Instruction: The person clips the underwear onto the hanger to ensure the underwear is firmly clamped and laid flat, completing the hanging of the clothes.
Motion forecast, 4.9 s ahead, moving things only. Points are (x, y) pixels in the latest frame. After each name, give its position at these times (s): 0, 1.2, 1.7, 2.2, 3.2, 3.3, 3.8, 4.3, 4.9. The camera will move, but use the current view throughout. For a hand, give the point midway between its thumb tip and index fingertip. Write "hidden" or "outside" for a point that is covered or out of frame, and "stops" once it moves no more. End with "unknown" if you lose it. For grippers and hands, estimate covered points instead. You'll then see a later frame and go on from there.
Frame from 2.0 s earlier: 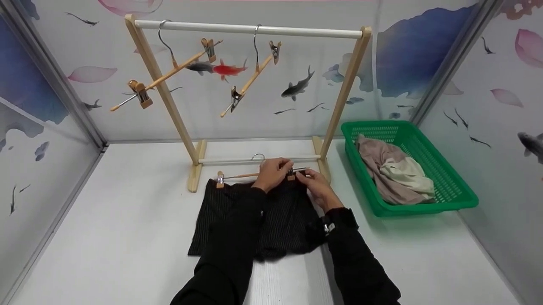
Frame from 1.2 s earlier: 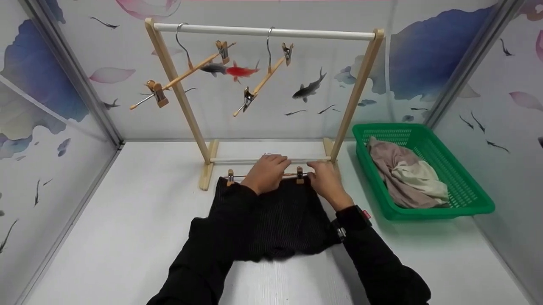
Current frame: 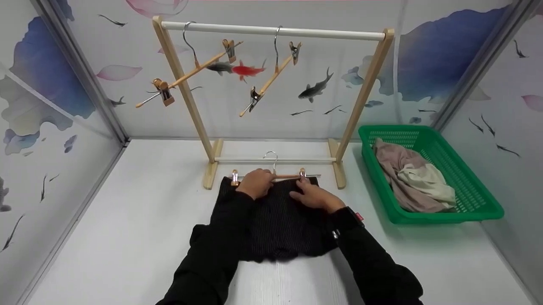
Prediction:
black ribbed underwear: (276, 218) (274, 219) (278, 217) (291, 195) (324, 153) (324, 145) (321, 133) (325, 131) (331, 133)
wooden clip hanger: (274, 176) (273, 178) (275, 174) (292, 151) (328, 112) (332, 103) (341, 77) (342, 73) (347, 77)
left hand: (277, 183) (275, 178) (277, 171) (293, 149) (323, 103) (327, 95) (340, 75) (340, 79) (347, 86)
right hand: (299, 186) (300, 186) (319, 167) (329, 165) (352, 140) (354, 133) (359, 102) (360, 92) (364, 95)

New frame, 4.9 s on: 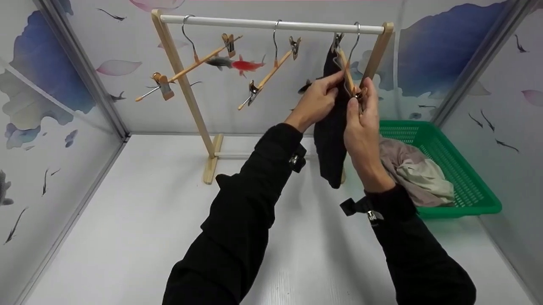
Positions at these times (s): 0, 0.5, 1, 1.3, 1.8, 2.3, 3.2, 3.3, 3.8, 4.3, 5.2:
black ribbed underwear: (330, 127) (329, 132) (338, 141) (337, 140) (345, 124) (348, 126) (337, 114) stops
pink underwear with cream waistband: (416, 173) (416, 173) (416, 173) (416, 173) (416, 173) (416, 173) (402, 166) (401, 166) (399, 166) (402, 155) (314, 187)
left hand: (346, 81) (348, 85) (349, 92) (346, 96) (336, 139) (335, 203) (399, 215) (400, 216) (394, 207) (388, 188) (319, 195)
right hand: (363, 89) (364, 91) (366, 90) (375, 90) (423, 81) (413, 106) (404, 171) (405, 172) (408, 168) (416, 137) (341, 172)

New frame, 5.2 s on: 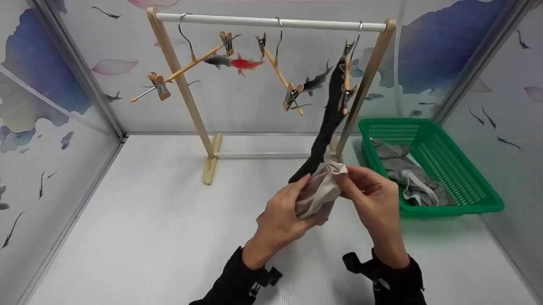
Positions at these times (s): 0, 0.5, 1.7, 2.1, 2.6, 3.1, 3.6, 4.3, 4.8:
pink underwear with cream waistband: (318, 191) (312, 201) (280, 202) (268, 198) (252, 181) (256, 182) (264, 185) (262, 189) (265, 196)
left hand: (320, 196) (296, 199) (285, 186) (270, 178) (242, 167) (221, 164) (212, 165) (204, 162) (217, 164)
right hand: (343, 173) (345, 163) (288, 195) (277, 189) (274, 175) (298, 162) (322, 153) (327, 153) (323, 162)

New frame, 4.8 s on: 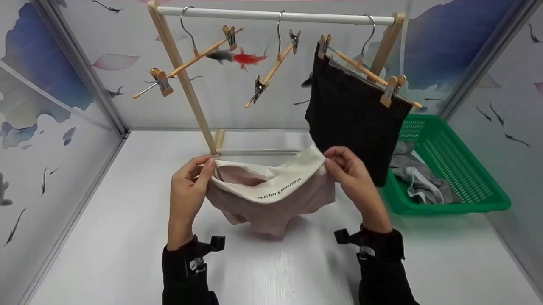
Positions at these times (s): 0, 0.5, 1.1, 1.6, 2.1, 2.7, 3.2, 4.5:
pink underwear with cream waistband: (270, 195) (270, 219) (274, 220) (270, 220) (270, 211) (270, 194) (275, 197) (299, 205)
left hand: (220, 161) (238, 188) (243, 208) (236, 205) (231, 190) (210, 171) (221, 172) (252, 204)
right hand: (327, 159) (309, 205) (312, 211) (312, 206) (318, 179) (342, 159) (343, 160) (338, 164)

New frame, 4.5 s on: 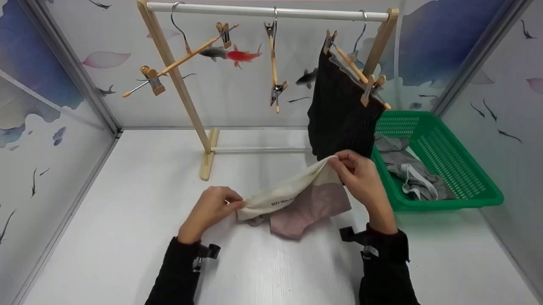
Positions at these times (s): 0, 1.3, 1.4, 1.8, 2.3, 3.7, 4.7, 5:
pink underwear with cream waistband: (295, 203) (274, 217) (274, 217) (272, 218) (273, 220) (271, 222) (264, 223) (260, 224)
left hand: (249, 203) (216, 178) (219, 179) (225, 181) (232, 178) (243, 207) (236, 199) (229, 177)
right hand: (334, 162) (331, 168) (326, 171) (316, 176) (315, 172) (295, 210) (286, 198) (275, 170)

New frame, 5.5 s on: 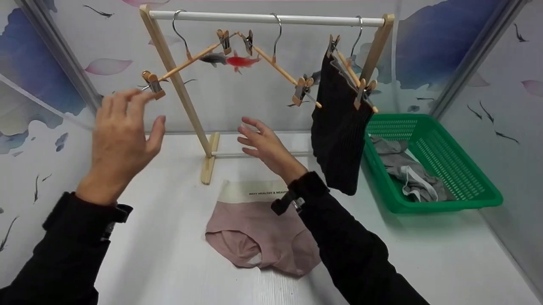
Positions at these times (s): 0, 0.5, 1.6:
left hand: (167, 111) (143, 95) (171, 105)
right hand: (246, 126) (217, 98) (185, 76)

